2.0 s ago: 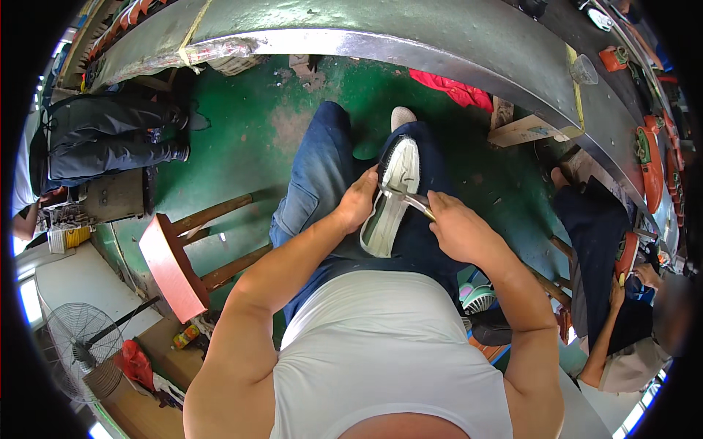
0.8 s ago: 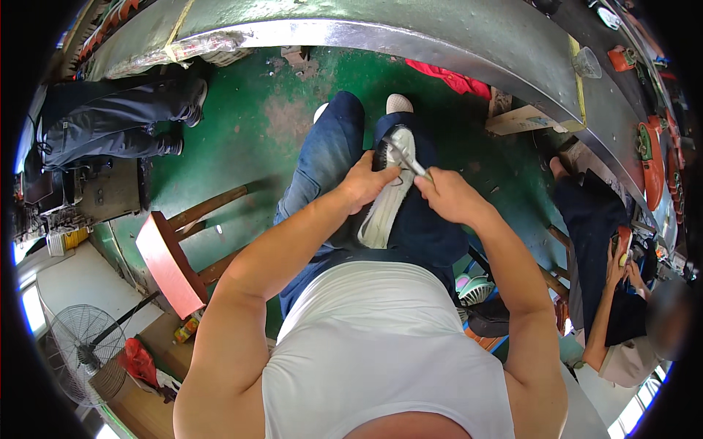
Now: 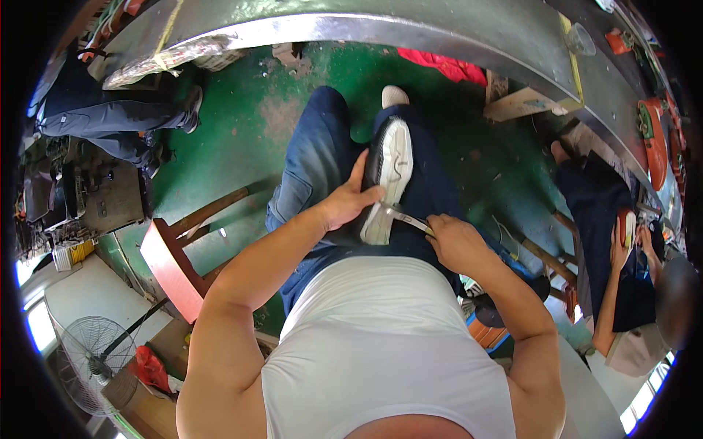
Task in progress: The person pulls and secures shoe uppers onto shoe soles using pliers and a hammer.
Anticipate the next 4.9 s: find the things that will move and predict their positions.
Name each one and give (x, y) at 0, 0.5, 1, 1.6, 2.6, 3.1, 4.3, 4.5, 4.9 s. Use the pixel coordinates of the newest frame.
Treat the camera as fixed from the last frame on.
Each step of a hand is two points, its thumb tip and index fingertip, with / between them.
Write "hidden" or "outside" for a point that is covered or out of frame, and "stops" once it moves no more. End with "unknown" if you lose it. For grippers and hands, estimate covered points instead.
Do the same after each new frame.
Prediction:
metal lasting pliers: (411, 221) (422, 229) (439, 190) (410, 231) stops
black shoe on a green last: (388, 180) (391, 182) (368, 170) (343, 20) outside outside hidden hidden hidden
orange shoe on a green last: hidden hidden hidden hidden hidden outside (378, 179) (388, 186) (372, 185)
left hand: (386, 186)/(371, 152) (382, 218)/(358, 171) (364, 198)/(351, 158) (319, 33)/(383, 33) outside outside (364, 217)/(363, 165) (388, 196)/(385, 161) (375, 154)/(366, 163)
right hand: (427, 240)/(430, 230) (437, 245)/(433, 251) (433, 208)/(432, 216) (421, 180)/(429, 157) outside outside (412, 188)/(404, 152) (413, 176)/(403, 158) (423, 153)/(423, 141)

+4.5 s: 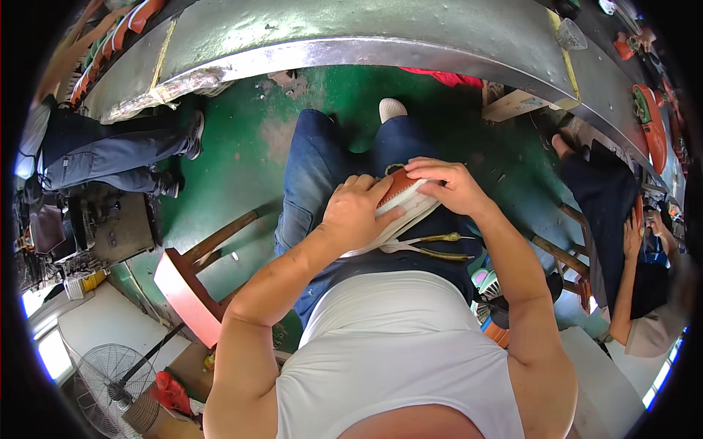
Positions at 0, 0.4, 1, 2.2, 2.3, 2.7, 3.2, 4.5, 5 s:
metal lasting pliers: (423, 246) (423, 246) (413, 241) (405, 154) (408, 156) (424, 161) (431, 140) (416, 171) (422, 150)
orange shoe on a green last: (395, 209) (381, 208) (369, 182) (331, 194) (332, 193) (348, 189) (376, 179) (378, 170) (376, 171)
left hand: (397, 213)/(391, 179) (380, 173)/(372, 182) (392, 128)/(378, 100) (339, 147)/(343, 110) (342, 147)/(347, 110) (365, 137)/(360, 107) (365, 185)/(369, 145) (371, 173)/(362, 150) (387, 183)/(391, 148)
right hand: (420, 191)/(408, 174) (428, 167)/(426, 155) (432, 262)/(429, 228) (391, 179)/(395, 169) (396, 185)/(402, 172) (414, 196)/(420, 189) (406, 180)/(424, 162) (425, 195)/(427, 177) (414, 164)/(426, 159)

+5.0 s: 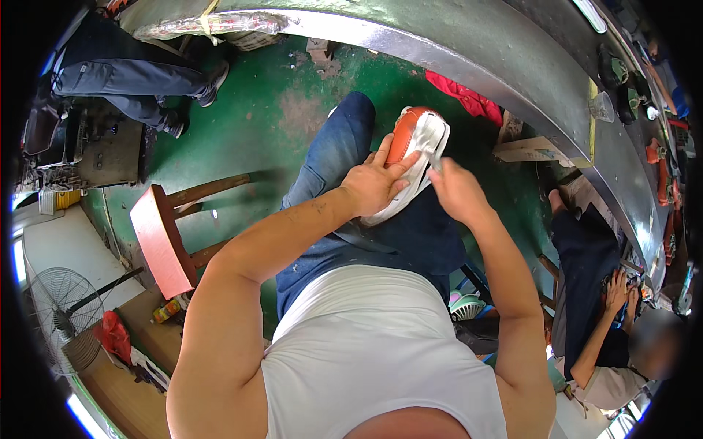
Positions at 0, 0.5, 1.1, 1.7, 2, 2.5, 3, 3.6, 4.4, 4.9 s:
metal lasting pliers: (435, 164) (458, 172) (452, 124) (454, 143) (471, 195) (464, 215) (428, 200) (422, 189) (435, 184) (435, 156)
orange shoe on a green last: (406, 165) (393, 174) (388, 182) (403, 196) (417, 178) (400, 189) (408, 188) (396, 181) stops
left hand: (401, 182)/(414, 151) (380, 221)/(368, 161) (413, 134)/(404, 121) (396, 216)/(391, 156) (375, 210)/(378, 154) (416, 180)/(411, 145) (391, 197)/(382, 201) (393, 164)/(395, 147) (392, 169)/(396, 144) (399, 180)/(399, 151)
right hand: (432, 172)/(442, 171) (449, 183)/(446, 186) (437, 129)/(436, 130) (432, 163)/(445, 156) (456, 201)/(456, 192) (454, 237)/(453, 227) (439, 228)/(442, 222) (429, 209)/(436, 200) (438, 203)/(428, 204) (435, 158)/(439, 179)

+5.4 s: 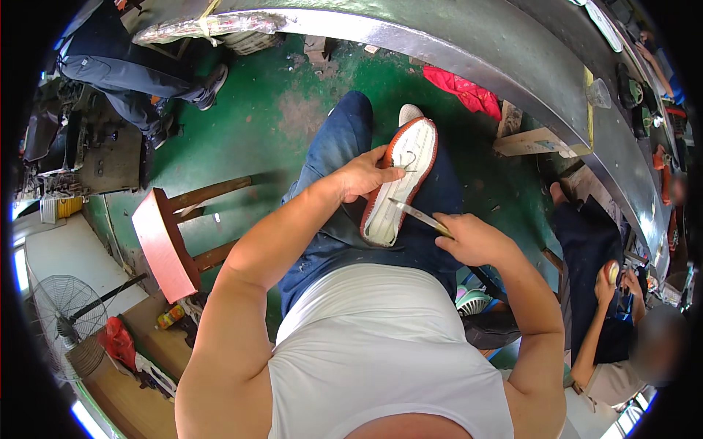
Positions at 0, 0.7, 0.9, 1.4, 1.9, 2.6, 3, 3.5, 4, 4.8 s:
metal lasting pliers: (420, 216) (404, 219) (406, 217) (413, 246) (433, 233) (420, 235) stops
orange shoe on a green last: (400, 181) (399, 184) (397, 181) (405, 174) (401, 125) (424, 66) (415, 73) (411, 116) (382, 177) (448, 84)
left hand: (406, 172)/(401, 153) (405, 174)/(400, 157) (402, 173)/(395, 155) (398, 205)/(379, 165) (374, 137)/(398, 120) (382, 38)/(441, 49) (374, 72)/(427, 76) (378, 121)/(415, 108) (370, 144)/(385, 149) (439, 133)/(420, 50)
right hand: (437, 240)/(441, 229) (427, 231)/(428, 220) (424, 229)/(426, 220) (441, 255)/(443, 249) (437, 256)/(448, 251) (462, 118)/(483, 86) (452, 83)/(448, 81) (465, 145)/(450, 87) (402, 145)/(381, 147) (505, 135)/(492, 69)

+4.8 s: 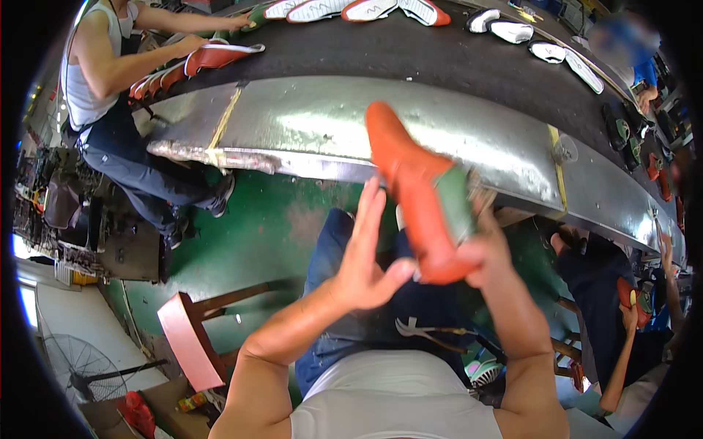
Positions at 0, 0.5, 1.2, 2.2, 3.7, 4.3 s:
orange shoe on a green last: (423, 195) (504, 70) (529, 96) stops
orange shoe on a green last: (423, 11) (423, 11) (423, 11) (445, 28) (396, 293) (376, 282)
left hand: (405, 261)/(383, 194) (328, 144)/(320, 122) (332, 152)/(326, 132) (334, 150)/(321, 123) (432, 277)/(428, 250) (388, 269)/(373, 214)
right hand: (463, 247)/(453, 179) (489, 58)/(501, 58) (467, 9)/(469, 13) (493, 34)/(492, 38) (450, 268)/(447, 258) (452, 352)/(452, 326)

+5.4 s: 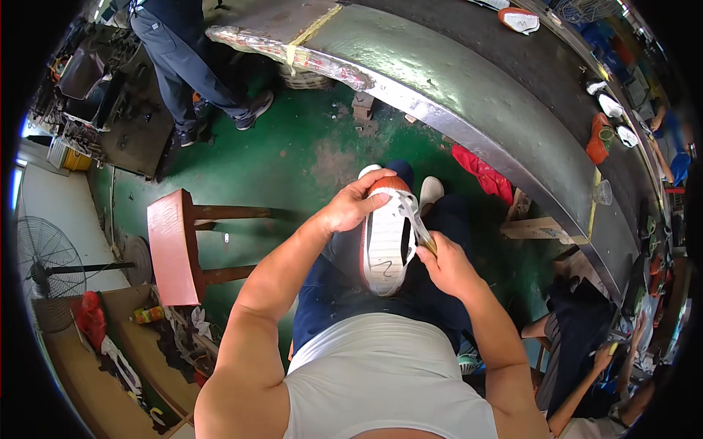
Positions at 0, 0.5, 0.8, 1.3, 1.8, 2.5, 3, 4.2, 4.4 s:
metal lasting pliers: (421, 229) (440, 213) (440, 206) (435, 254) (448, 248) (445, 267) (418, 268) (451, 237) (441, 259)
orange shoe on a green last: (388, 236) (391, 235) (392, 232) (411, 243) (428, 241) (436, 253) (427, 242) (430, 247) (433, 250)
left hand: (389, 196)/(396, 174) (393, 191)/(395, 172) (387, 204)/(386, 185) (391, 210)/(386, 216) (414, 231)/(407, 219) (422, 273)/(418, 235) (404, 223)/(411, 232) (416, 256)/(406, 235) (413, 276)/(414, 232)
right hand: (420, 249)/(424, 239) (434, 241)/(434, 234) (418, 236)/(434, 223) (423, 265)/(417, 244) (437, 267)/(435, 254) (460, 291)/(464, 270) (428, 288)/(432, 279) (456, 258)/(459, 260) (447, 279)/(450, 280)

